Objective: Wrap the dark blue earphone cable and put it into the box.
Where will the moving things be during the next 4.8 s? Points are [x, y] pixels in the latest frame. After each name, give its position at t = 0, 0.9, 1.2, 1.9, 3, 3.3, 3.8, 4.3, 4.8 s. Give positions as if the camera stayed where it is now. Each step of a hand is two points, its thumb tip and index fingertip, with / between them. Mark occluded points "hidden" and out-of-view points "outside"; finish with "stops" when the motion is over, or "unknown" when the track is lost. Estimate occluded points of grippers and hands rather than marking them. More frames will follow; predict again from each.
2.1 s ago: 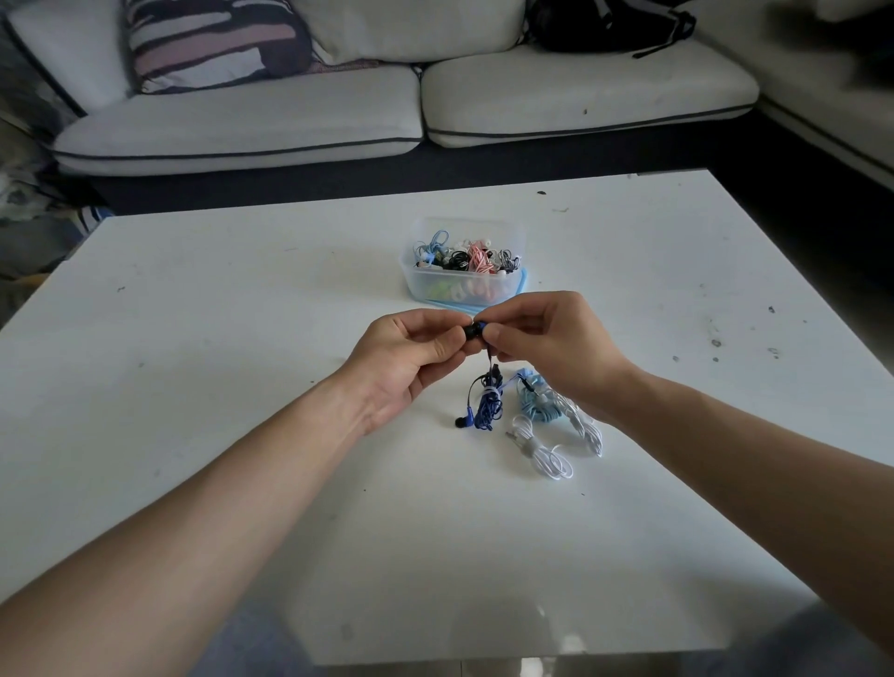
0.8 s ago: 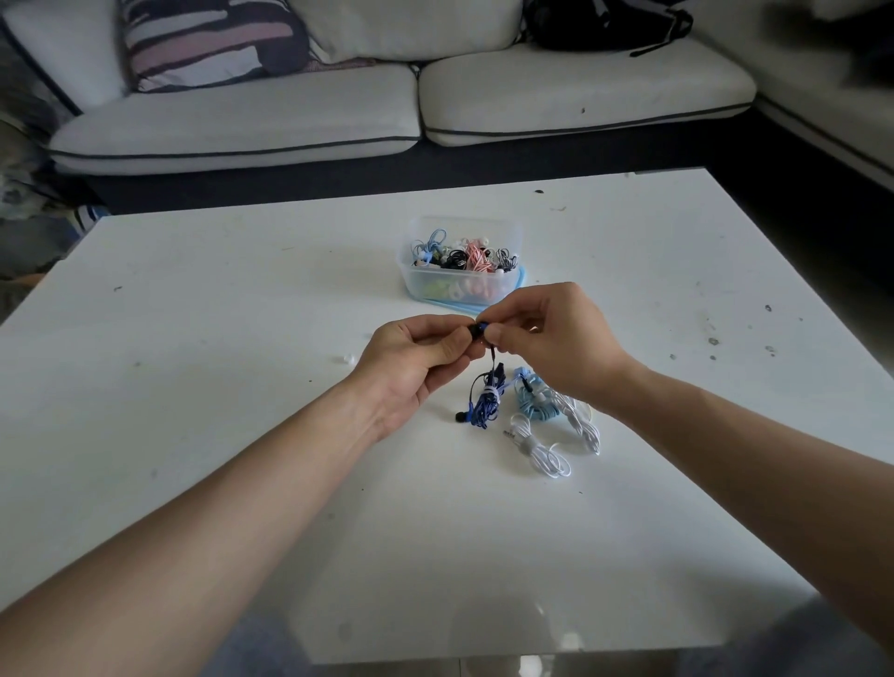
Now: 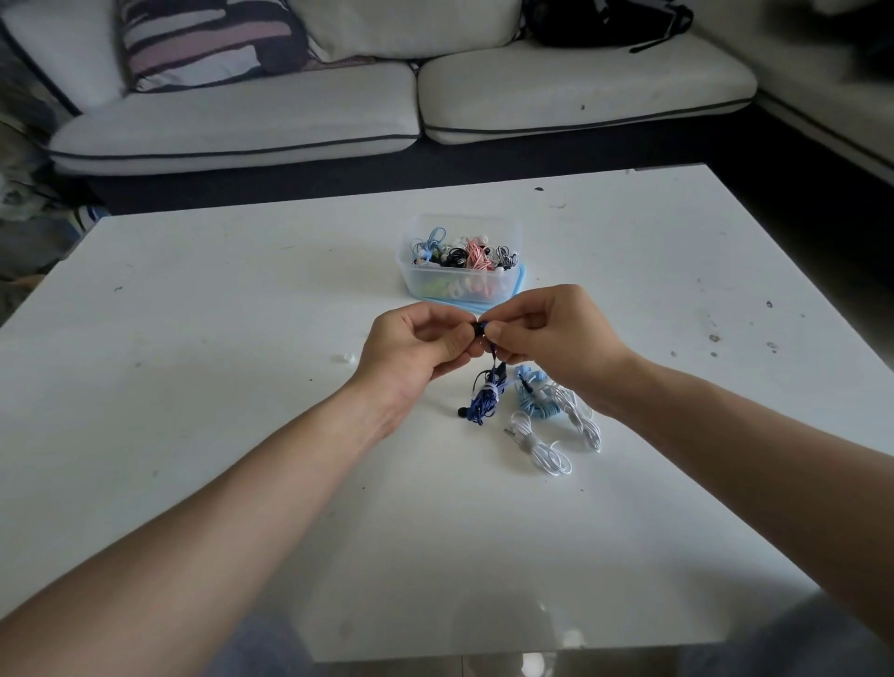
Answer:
dark blue earphones: [486, 395] [491, 397] [492, 393] [491, 398] [496, 393] [496, 397] [494, 382] [501, 390] [499, 380]
left hand: [473, 332]/[472, 325] [473, 334]/[474, 323] [476, 333]/[476, 323] [476, 336]/[471, 329] [478, 334]/[483, 325] [476, 342]/[474, 332] [479, 331]/[481, 313] [486, 334]/[488, 317] [470, 330]/[476, 313]
right hand: [491, 333]/[483, 332] [494, 331]/[486, 329] [493, 328]/[487, 324] [490, 339]/[476, 335] [502, 332]/[491, 328] [498, 337]/[487, 336] [495, 329]/[489, 329] [498, 330]/[491, 334] [507, 322]/[496, 319]

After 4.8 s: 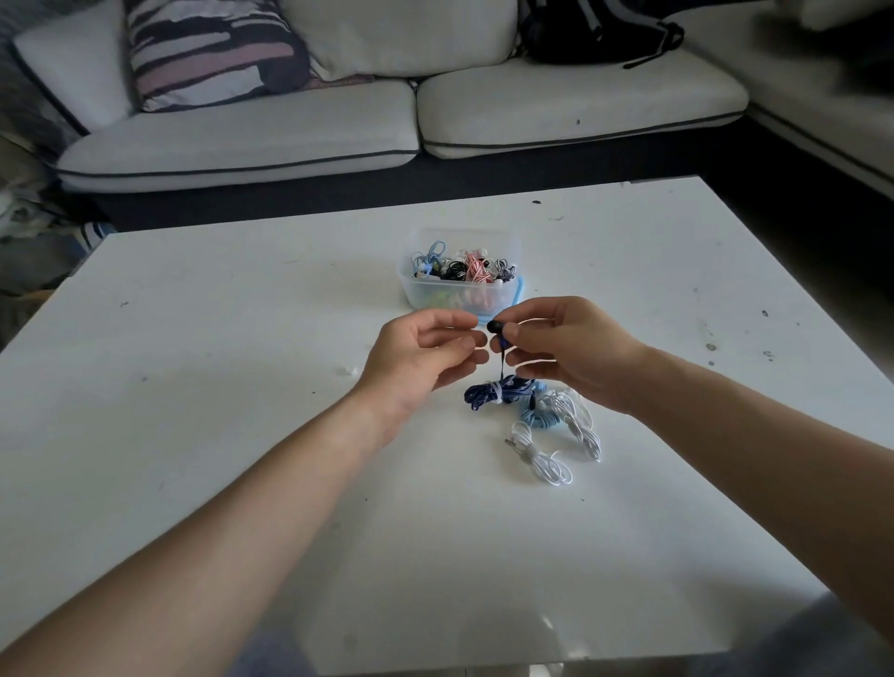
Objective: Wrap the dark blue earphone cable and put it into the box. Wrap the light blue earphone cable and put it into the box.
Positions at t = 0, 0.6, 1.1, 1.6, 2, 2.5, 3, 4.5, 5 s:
dark blue earphones: [499, 391] [495, 376] [471, 342] [455, 187] [468, 205] [464, 235] [470, 256] stops
light blue earphones: [539, 412] [539, 412] [539, 412] [539, 412] [539, 412] [539, 412] [539, 412] [535, 404] [515, 380]
left hand: [470, 342]/[476, 325] [488, 386]/[489, 372] [459, 331]/[467, 322] [439, 182]/[445, 180] [459, 196]/[464, 203] [445, 222]/[445, 222] [445, 249]/[437, 244] [529, 397]/[519, 373] [505, 365]/[500, 348]
right hand: [506, 334]/[495, 331] [504, 336]/[490, 308] [506, 314]/[509, 299] [499, 185]/[503, 178] [489, 195]/[492, 193] [478, 232]/[484, 233] [493, 239]/[498, 246] [555, 398]/[554, 401] [511, 333]/[507, 343]

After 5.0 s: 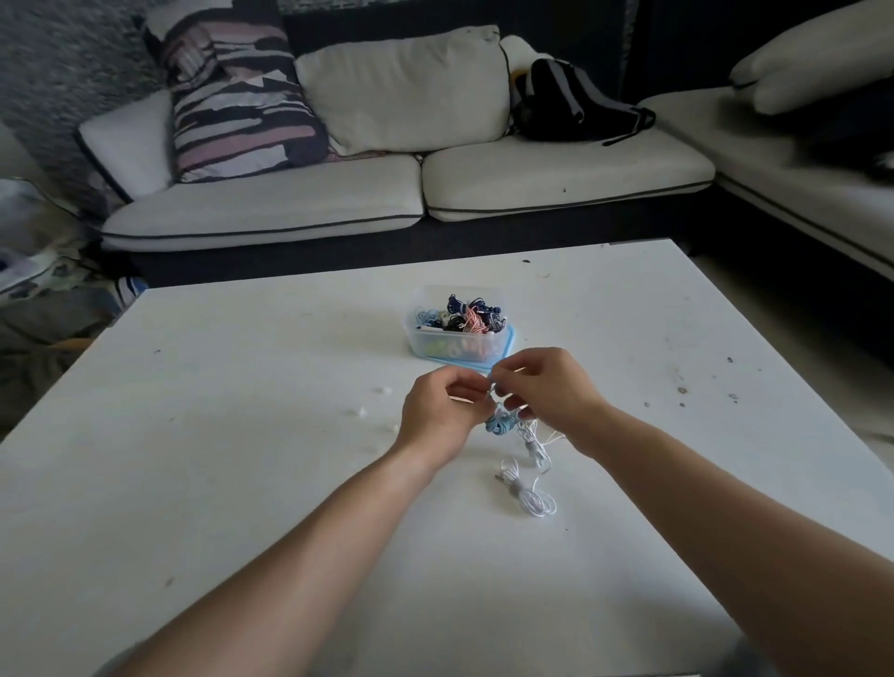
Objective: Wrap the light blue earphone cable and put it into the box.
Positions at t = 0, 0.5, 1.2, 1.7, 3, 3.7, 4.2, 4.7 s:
light blue earphones: [501, 417] [485, 429] [489, 433] [484, 441] stops
white silicone ear tip: hidden hidden [393, 424] hidden [449, 392] [455, 401] stops
left hand: [492, 405]/[488, 390] [410, 413]/[423, 408] [391, 430]/[401, 425] [407, 403]/[417, 397] [447, 398]/[450, 387] [455, 409]/[454, 396] stops
right hand: [496, 376]/[493, 385] [489, 385]/[487, 396] [476, 372]/[463, 388] [469, 387]/[458, 401] [468, 386]/[463, 394] [468, 396]/[463, 402] stops

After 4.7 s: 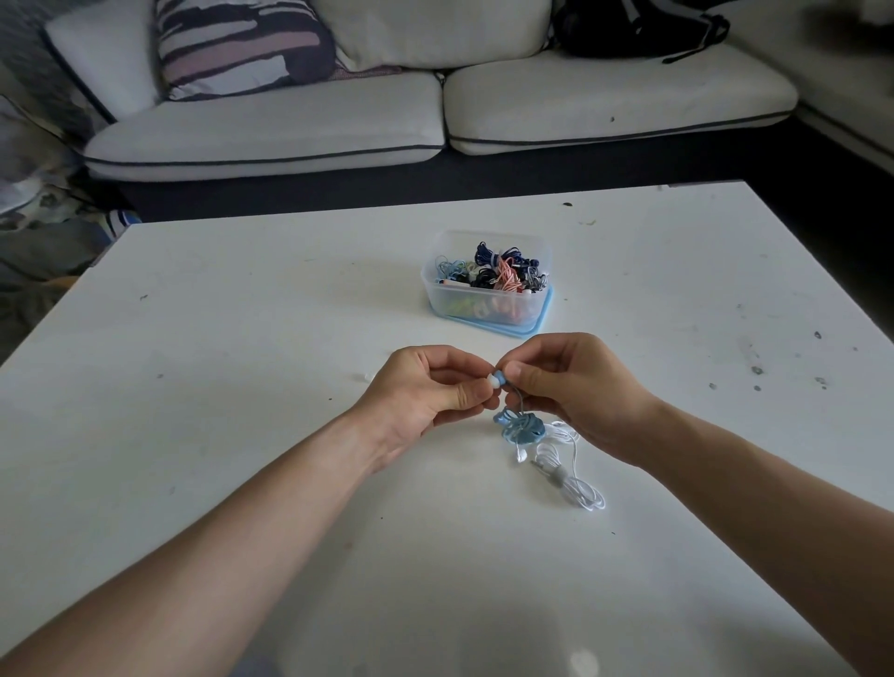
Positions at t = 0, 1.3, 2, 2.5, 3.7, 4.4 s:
light blue earphones: [521, 426] [527, 417] [528, 415] [500, 430] stops
white silicone ear tip: [493, 381] [507, 350] [519, 348] hidden hidden hidden
left hand: [495, 389]/[492, 373] [480, 402]/[506, 379] [495, 370]/[492, 368] [484, 385]/[490, 371] [442, 385]/[457, 378] [483, 379]/[475, 366]
right hand: [506, 374]/[501, 381] [517, 347]/[507, 357] [527, 346]/[506, 349] [502, 374]/[495, 363] [504, 384]/[497, 379] [496, 384]/[492, 380]

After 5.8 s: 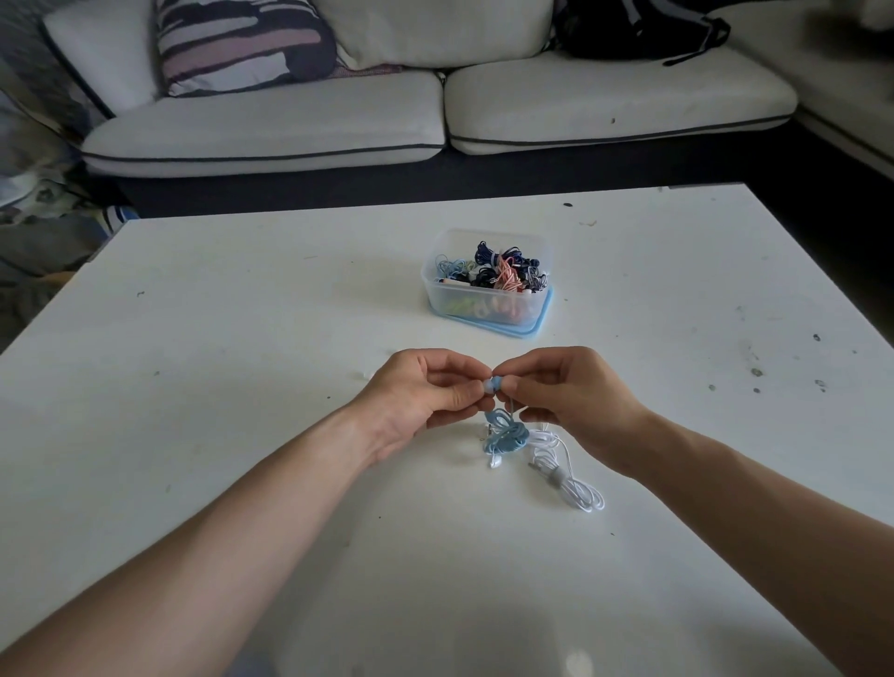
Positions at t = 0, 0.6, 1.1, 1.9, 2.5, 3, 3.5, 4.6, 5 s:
light blue earphones: [504, 434] [515, 415] [512, 397] [483, 384] [499, 399] [478, 394] [482, 396] [483, 380] [496, 388]
white earphones: [559, 472] [559, 472] [559, 472] [558, 438] [555, 417] [544, 389] [560, 396] [563, 428] [561, 425]
white silicone ear tip: [487, 385] [502, 353] hidden hidden hidden hidden hidden hidden hidden
left hand: [484, 393]/[489, 376] [475, 364]/[496, 372] [531, 422]/[531, 383] [476, 369]/[487, 378] [496, 390]/[498, 402] [463, 400]/[480, 395] [468, 406]/[482, 395] [497, 393]/[495, 374] [506, 409]/[510, 374]
right hand: [499, 386]/[492, 382] [510, 358]/[503, 362] [523, 343]/[520, 342] [520, 406]/[518, 393] [524, 381]/[520, 386] [535, 370]/[531, 378] [546, 366]/[542, 382] [510, 374]/[506, 374] [514, 374]/[523, 384]

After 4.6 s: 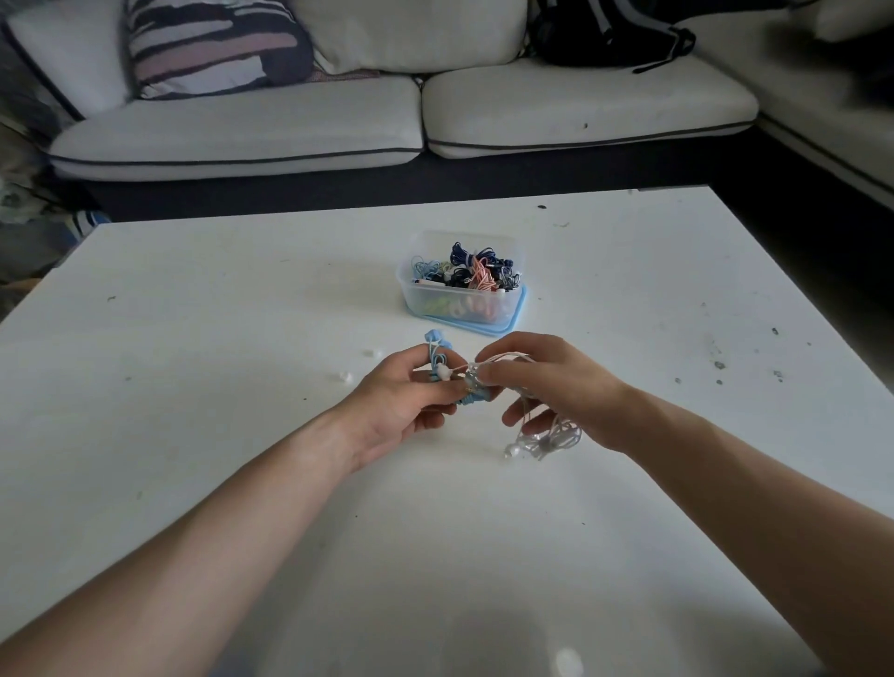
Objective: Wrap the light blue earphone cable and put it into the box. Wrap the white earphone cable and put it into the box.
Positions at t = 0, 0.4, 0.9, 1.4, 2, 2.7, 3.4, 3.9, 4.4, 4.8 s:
light blue earphones: [455, 377] [468, 384] [444, 375] [451, 281] [435, 263] stops
white earphones: [534, 422] [532, 419] [534, 412] [555, 400] [555, 400] [543, 409] [568, 421] [559, 383] [511, 417] [536, 413]
left hand: [469, 389]/[467, 370] [478, 405]/[482, 371] [456, 385]/[446, 359] [469, 308]/[448, 271] [416, 252]/[417, 250] [492, 392]/[521, 357] [537, 400]/[550, 365] [506, 381]/[526, 350] [467, 374]/[469, 359] [460, 347]/[463, 331]
right hand: [480, 369]/[478, 370] [485, 370]/[494, 380] [505, 380]/[517, 386] [452, 307]/[460, 281] [472, 243]/[450, 249] [557, 402]/[544, 393] [557, 391]/[564, 384] [539, 339]/[549, 355] [498, 367]/[494, 388] [510, 347]/[512, 370]

